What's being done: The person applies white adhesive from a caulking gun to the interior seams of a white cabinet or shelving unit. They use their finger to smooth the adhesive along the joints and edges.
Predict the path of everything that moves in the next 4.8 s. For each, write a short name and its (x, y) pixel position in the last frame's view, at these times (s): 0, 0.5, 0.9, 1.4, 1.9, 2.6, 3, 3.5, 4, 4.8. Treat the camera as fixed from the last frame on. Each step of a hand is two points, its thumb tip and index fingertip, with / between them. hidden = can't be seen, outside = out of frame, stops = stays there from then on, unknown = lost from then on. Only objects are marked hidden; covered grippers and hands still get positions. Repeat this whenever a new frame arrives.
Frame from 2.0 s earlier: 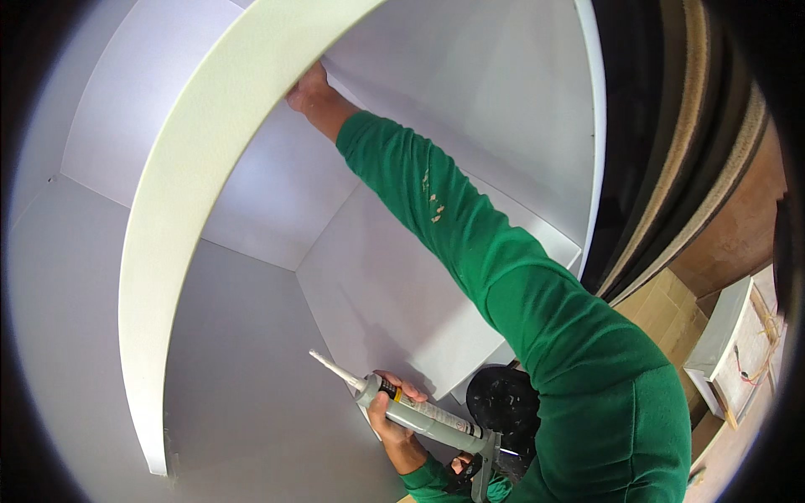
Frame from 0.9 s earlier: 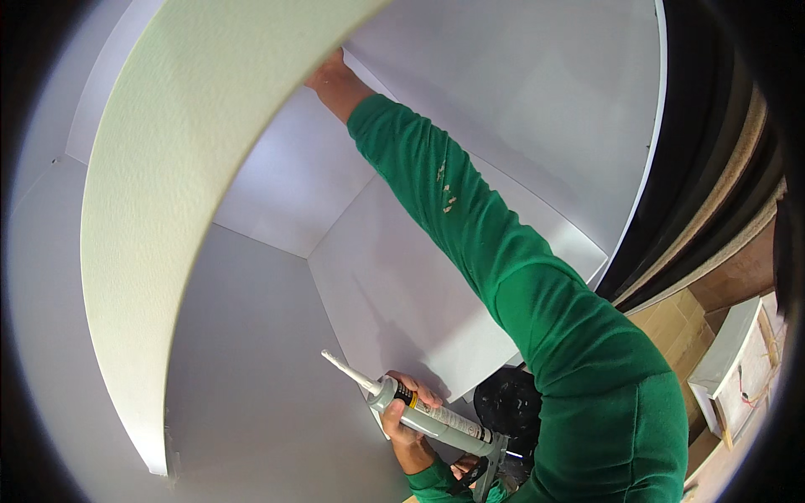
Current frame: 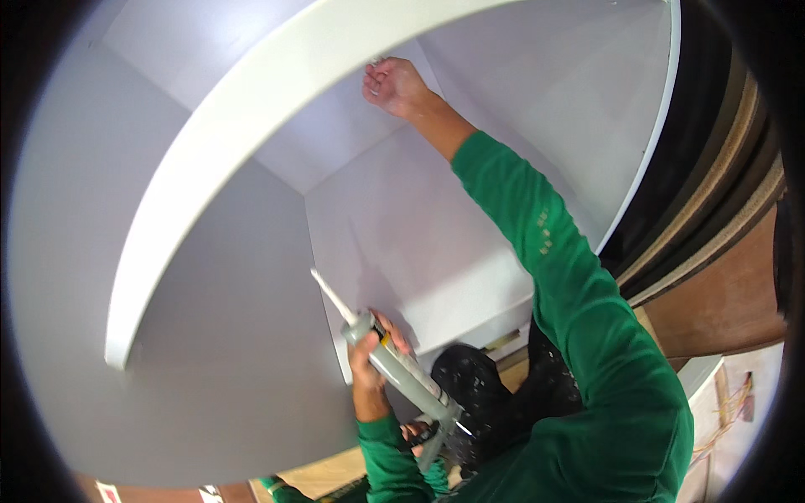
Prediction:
grey caulking gun with white nozzle: (390, 365) (407, 373) (455, 392) (465, 368) (500, 367) (518, 413) (518, 419) (533, 407) (537, 394) (524, 380)
left hand: (371, 334)/(382, 322) (373, 352)/(382, 329) (365, 395)/(389, 339) (410, 384)/(421, 323) (494, 401)/(473, 336) (547, 421)/(548, 376) (540, 432)/(549, 394) (557, 420)/(560, 389) (562, 404)/(561, 378) (556, 368)/(532, 353)
right hand: (374, 69)/(375, 63) (578, 400)/(546, 412) (603, 396)/(522, 403) (595, 386)/(530, 398) (591, 376)/(538, 407) (673, 391)/(606, 357) (624, 468)/(519, 418) (646, 347)/(548, 388) (627, 420)/(567, 384) (614, 424)/(538, 374)

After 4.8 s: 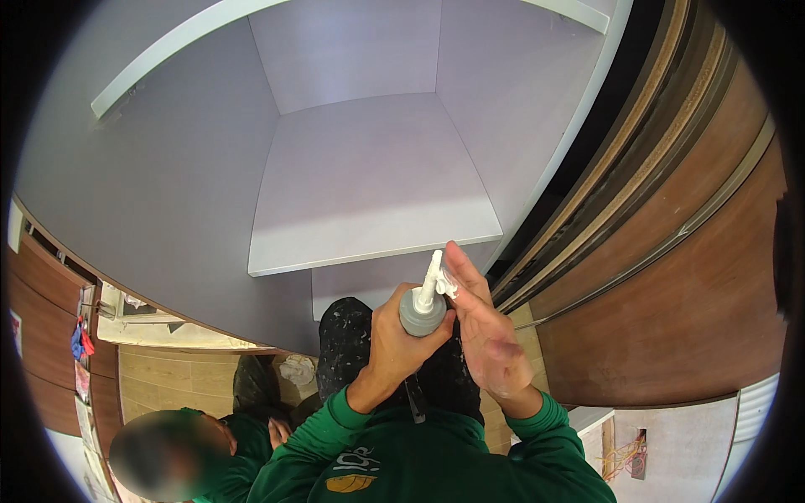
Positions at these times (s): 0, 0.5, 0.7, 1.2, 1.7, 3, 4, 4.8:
grey caulking gun with white nozzle: (420, 319) (424, 333) (417, 331) (417, 328) (416, 329) (381, 318) (307, 257) (304, 255)
left hand: (452, 316)/(432, 296) (456, 339)/(441, 316) (449, 338)/(435, 317) (457, 319)/(438, 306) (455, 323)/(438, 307) (402, 301)/(402, 287) (309, 220)/(322, 225) (307, 229)/(321, 229)
right hand: (510, 341)/(441, 281) (528, 332)/(468, 244) (493, 323)/(468, 243) (490, 248)/(440, 233) (491, 260)/(440, 250) (469, 260)/(436, 200) (422, 12)/outside (452, 46)/(473, 32)

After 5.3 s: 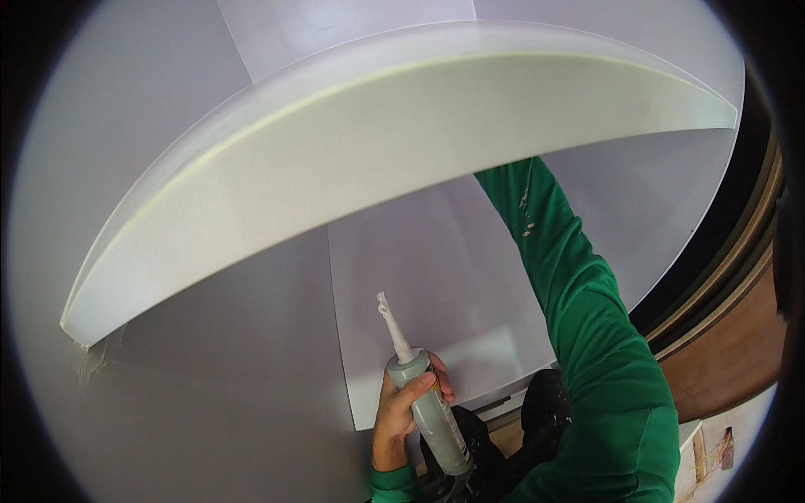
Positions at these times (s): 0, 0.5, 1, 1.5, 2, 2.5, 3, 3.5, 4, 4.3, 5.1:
grey caulking gun with white nozzle: (426, 402) (427, 402) (426, 403) (429, 401) (426, 402) (426, 404) (426, 403) (428, 404) (463, 427) (511, 444) (549, 422)
left hand: (429, 375)/(441, 366) (430, 375)/(440, 366) (431, 378)/(440, 367) (436, 375)/(444, 366) (432, 376)/(441, 366) (430, 378)/(439, 367) (432, 378)/(442, 367) (434, 370)/(441, 363) (487, 394)/(470, 388) (561, 417)/(507, 403) (580, 398)/(541, 389)
right hand: (460, 98)/(477, 74) (464, 88)/(483, 64) (474, 91)/(495, 70) (380, 62)/(409, 40) (441, 70)/(453, 62) (497, 99)/(507, 94) (467, 90)/(476, 83) (391, 105)/(385, 93) (558, 347)/(503, 318) (613, 438)/(581, 373) (643, 446)/(608, 379)

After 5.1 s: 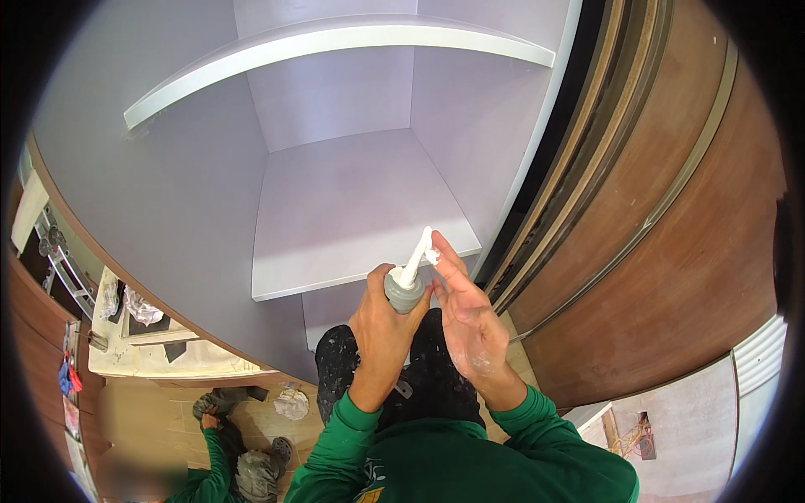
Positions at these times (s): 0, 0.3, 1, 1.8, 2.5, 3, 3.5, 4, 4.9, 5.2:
grey caulking gun with white nozzle: (400, 304) (407, 309) (322, 292) (311, 292) (309, 291) (309, 289) (308, 286) (305, 287) (309, 286) (314, 284)
left hand: (429, 290)/(390, 269) (433, 294)/(397, 272) (329, 241)/(329, 252) (330, 265)/(327, 260) (330, 264)/(326, 262) (325, 258)/(321, 261) (323, 260)/(321, 260) (315, 264)/(316, 263) (329, 265)/(324, 264) (335, 263)/(330, 265)
right hand: (467, 313)/(431, 247) (478, 317)/(445, 242) (425, 201)/(409, 178) (439, 202)/(431, 185) (428, 196)/(419, 181) (330, 155)/(314, 139) (330, 157)/(312, 145) (324, 148)/(308, 134) (349, 50)/(315, 34) (338, 33)/(301, 25)

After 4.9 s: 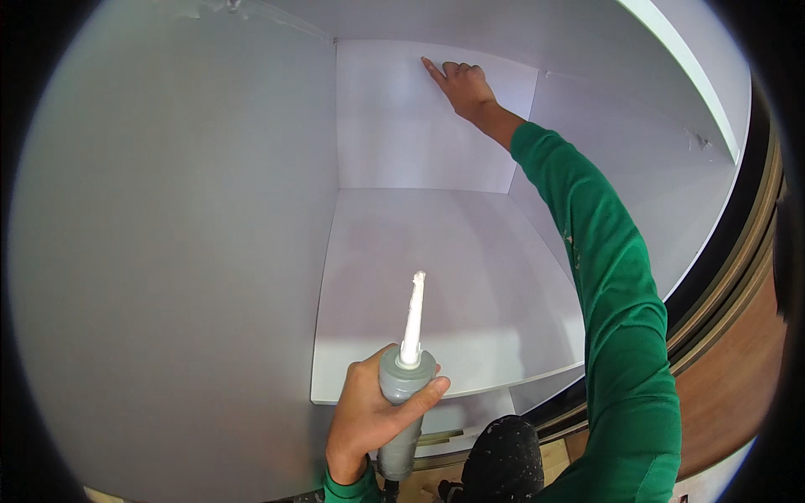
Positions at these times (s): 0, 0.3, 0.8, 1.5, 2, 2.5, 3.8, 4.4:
right hand: (462, 88)/(426, 57) (451, 64)/(410, 44) (448, 57)/(403, 39) (494, 66)/(453, 43) (480, 88)/(458, 54) (431, 63)/(398, 39) (460, 142)/(459, 125) (545, 484)/(506, 502)

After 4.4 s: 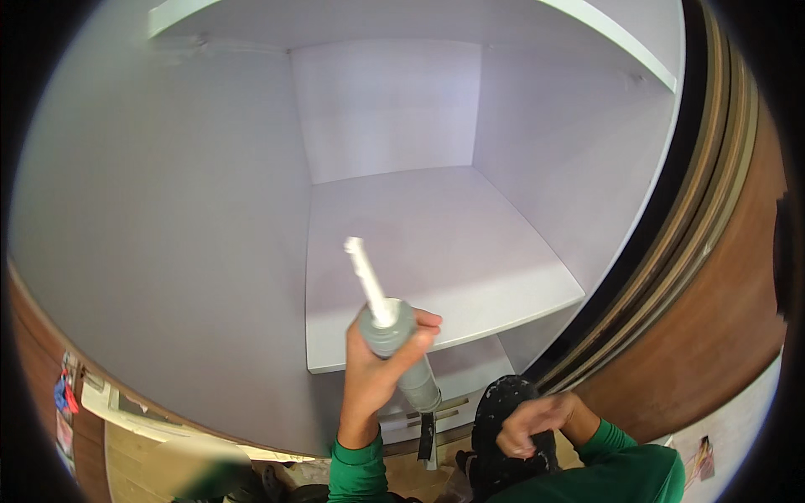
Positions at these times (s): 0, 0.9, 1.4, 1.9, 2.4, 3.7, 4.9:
grey caulking gun with white nozzle: (401, 352) (422, 356) (446, 355) (417, 359) (419, 357) (400, 353) (415, 359)
left hand: (431, 333)/(420, 318) (444, 331)/(428, 310) (477, 334)/(449, 309) (426, 356)/(430, 327) (440, 349)/(441, 326) (430, 324)/(423, 324) (450, 339)/(433, 333)
right hand: (560, 419)/(528, 446) (500, 413)/(457, 438) (491, 413)/(437, 453) (578, 346)/(517, 308) (491, 261)/(405, 253) (404, 132)/(372, 94) (341, 60)/(302, 55)

